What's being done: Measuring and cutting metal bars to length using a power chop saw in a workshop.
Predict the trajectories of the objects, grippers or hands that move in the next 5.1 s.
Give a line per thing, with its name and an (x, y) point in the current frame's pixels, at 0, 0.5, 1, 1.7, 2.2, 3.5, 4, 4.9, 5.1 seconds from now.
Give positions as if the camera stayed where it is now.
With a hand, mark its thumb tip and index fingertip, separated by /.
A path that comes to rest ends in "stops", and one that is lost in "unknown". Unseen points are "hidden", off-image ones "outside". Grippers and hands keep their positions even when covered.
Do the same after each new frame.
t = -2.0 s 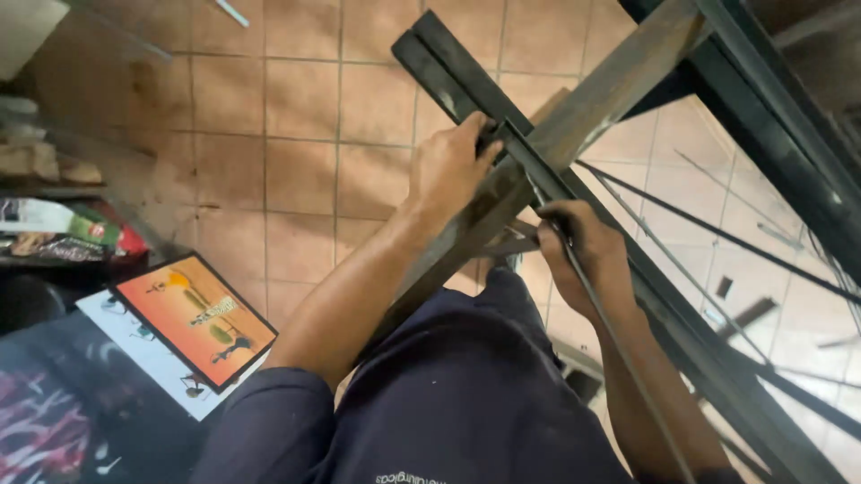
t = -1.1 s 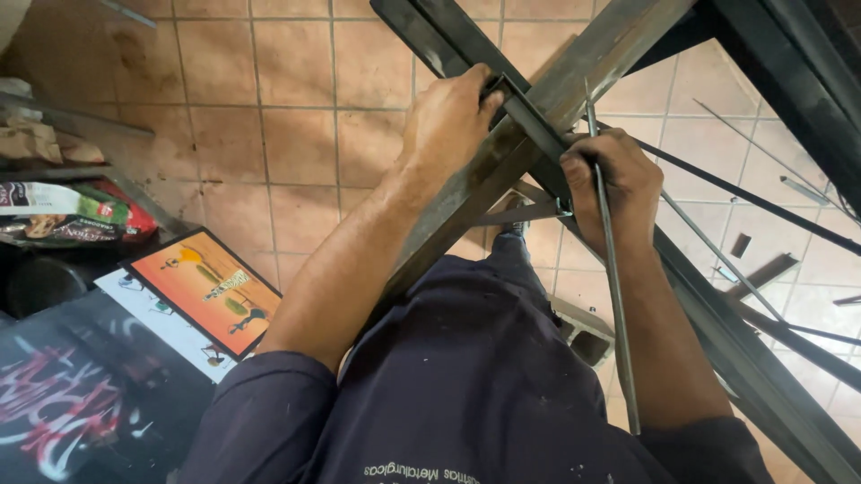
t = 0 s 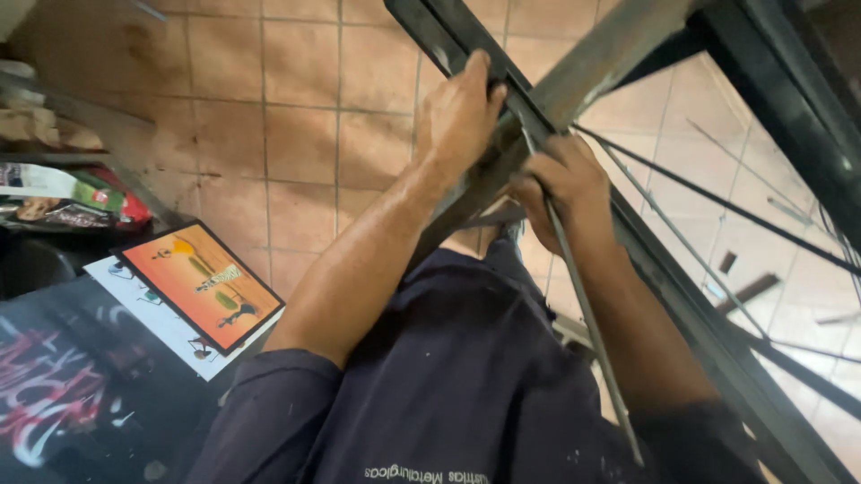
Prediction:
long dark angle iron bar: (693, 336) (693, 336) (693, 336) (693, 336) (693, 336) (766, 369) (772, 408) outside outside
thin pointed metal rod: (577, 282) (527, 262) (534, 258) (519, 263) (592, 329) (679, 299) hidden hidden hidden
short angle iron offcut: (495, 91) (497, 89) (496, 90) (491, 91) (427, 63) (449, 50) (449, 50) (449, 50) hidden
left hand: (499, 90)/(483, 66) (498, 91)/(482, 71) (498, 90)/(483, 68) (497, 88)/(484, 64) (448, 75)/(428, 55) (715, 280)/(705, 264) (649, 333)/(642, 321) outside outside
right hand: (519, 169)/(529, 182) (490, 151)/(510, 167) (492, 146)/(515, 162) (492, 158)/(495, 168) (529, 245)/(519, 253) (712, 337)/(717, 317) (741, 348)/(737, 331) outside outside

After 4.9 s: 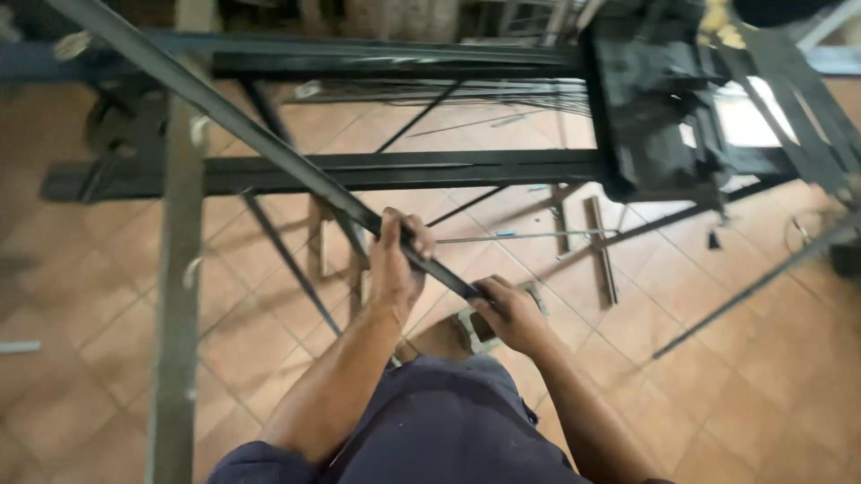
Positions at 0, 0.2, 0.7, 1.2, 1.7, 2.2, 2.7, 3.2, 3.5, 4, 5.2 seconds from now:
long dark angle iron bar: (299, 168) (447, 163) (514, 198) (500, 149) (501, 101) (535, 29) stops
chop saw with yellow guard: (659, 94) (659, 94) (659, 94) (659, 94) outside outside (741, 25) (736, 27) (743, 21) (740, 52) (684, 128)
left hand: (394, 210)/(411, 231) (489, 196)/(485, 215) (548, 108)/(525, 115) (517, 100)/(509, 110) (502, 104)/(491, 109) outside outside outside outside (640, 62)/(640, 59) (659, 48)/(650, 47)
right hand: (478, 305)/(473, 288) (577, 320)/(577, 296) (687, 357)/(677, 344) (782, 150)/(782, 125) outside outside outside outside outside outside (803, 115)/(783, 114)

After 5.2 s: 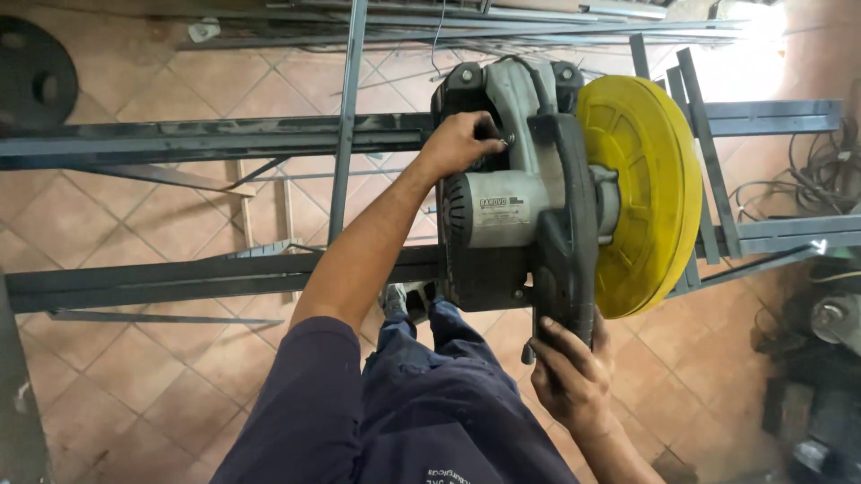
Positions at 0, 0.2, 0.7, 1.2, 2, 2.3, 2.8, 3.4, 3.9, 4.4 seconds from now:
long dark angle iron bar: (346, 128) (346, 128) (346, 128) (346, 128) (346, 128) (346, 128) (339, 154) (404, 267) (557, 446) outside
chop saw with yellow guard: (552, 202) (550, 199) (549, 197) (552, 199) (552, 196) (555, 196) (555, 214) (568, 465) stops
left hand: (502, 148)/(496, 142) (499, 136)/(494, 128) (503, 140)/(500, 130) (502, 150)/(500, 143) (497, 155)/(493, 146) (492, 154)/(488, 133) (351, 167)/(337, 174) (412, 279)/(416, 283) outside/(575, 445) outside
right hand: (542, 357)/(532, 344) (540, 356)/(531, 342) (541, 357)/(532, 343) (541, 361)/(533, 344) (542, 358)/(536, 345) (543, 361)/(537, 347) (565, 375)/(570, 358) (457, 408)/(458, 369) (537, 416)/(525, 421) outside

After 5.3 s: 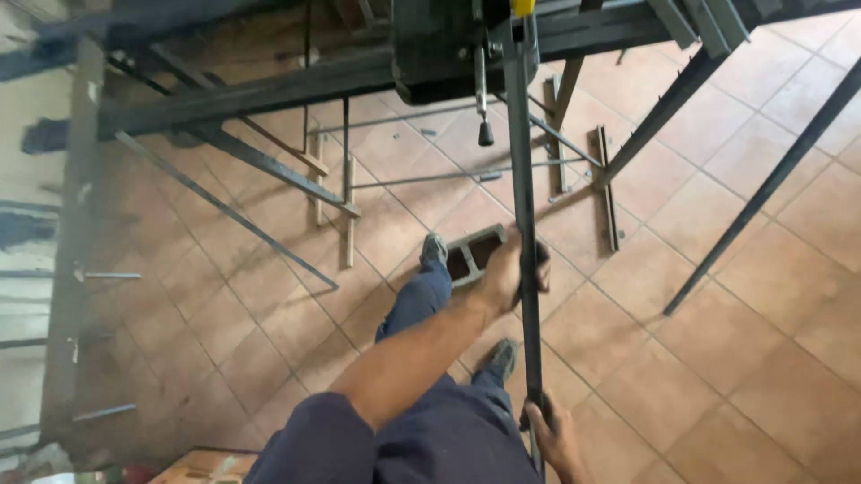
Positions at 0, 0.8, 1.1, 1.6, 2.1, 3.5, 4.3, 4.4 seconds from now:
long dark angle iron bar: (526, 249) (540, 255) (540, 257) (538, 257) (538, 266) (535, 266) stops
left hand: (511, 223)/(547, 254) (536, 154)/(552, 179) (534, 153)/(550, 176) (532, 150)/(547, 172) (532, 151)/(551, 169) (529, 157)/(546, 176) stops
right hand: (530, 403)/(526, 410) (545, 364)/(530, 363) (541, 365)/(529, 357) (530, 367)/(524, 357) (531, 369)/(526, 365) (531, 369)/(526, 369) (525, 364)/(520, 361) (526, 363)/(520, 361)

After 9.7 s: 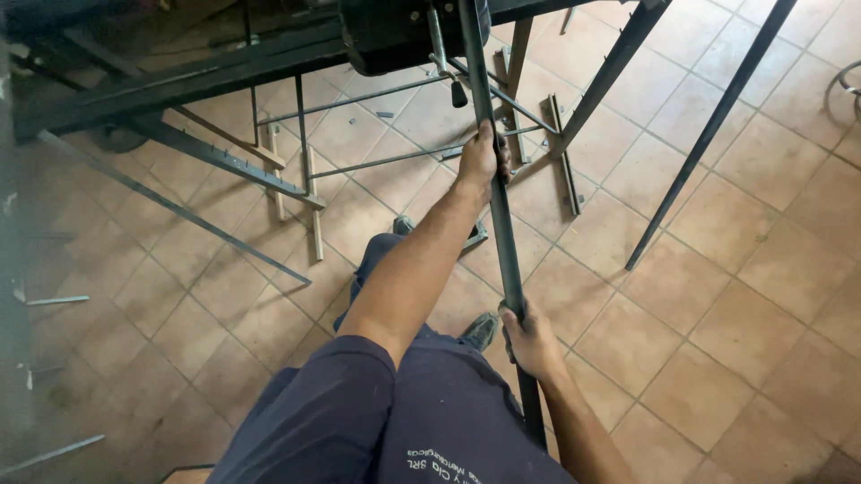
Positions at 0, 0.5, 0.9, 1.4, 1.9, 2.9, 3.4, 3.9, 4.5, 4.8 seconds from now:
long dark angle iron bar: (502, 219) (497, 214) (500, 215) (501, 218) (499, 215) (500, 215) (498, 214) (498, 213) (503, 231) (517, 247)
left hand: (486, 122)/(505, 142) (485, 124)/(502, 143) (485, 120)/(504, 139) (485, 120)/(503, 142) (485, 122)/(504, 142) (486, 121)/(504, 143) (485, 118)/(503, 140) (484, 120)/(502, 141) (491, 140)/(508, 159) (507, 175)/(522, 194)
right hand: (507, 311)/(500, 314) (501, 304)/(496, 304) (504, 309)/(498, 311) (505, 306)/(500, 307) (505, 307)/(499, 309) (504, 306)/(499, 309) (502, 303)/(498, 307) (501, 302)/(495, 302) (505, 308)/(502, 309) (519, 328)/(514, 329)

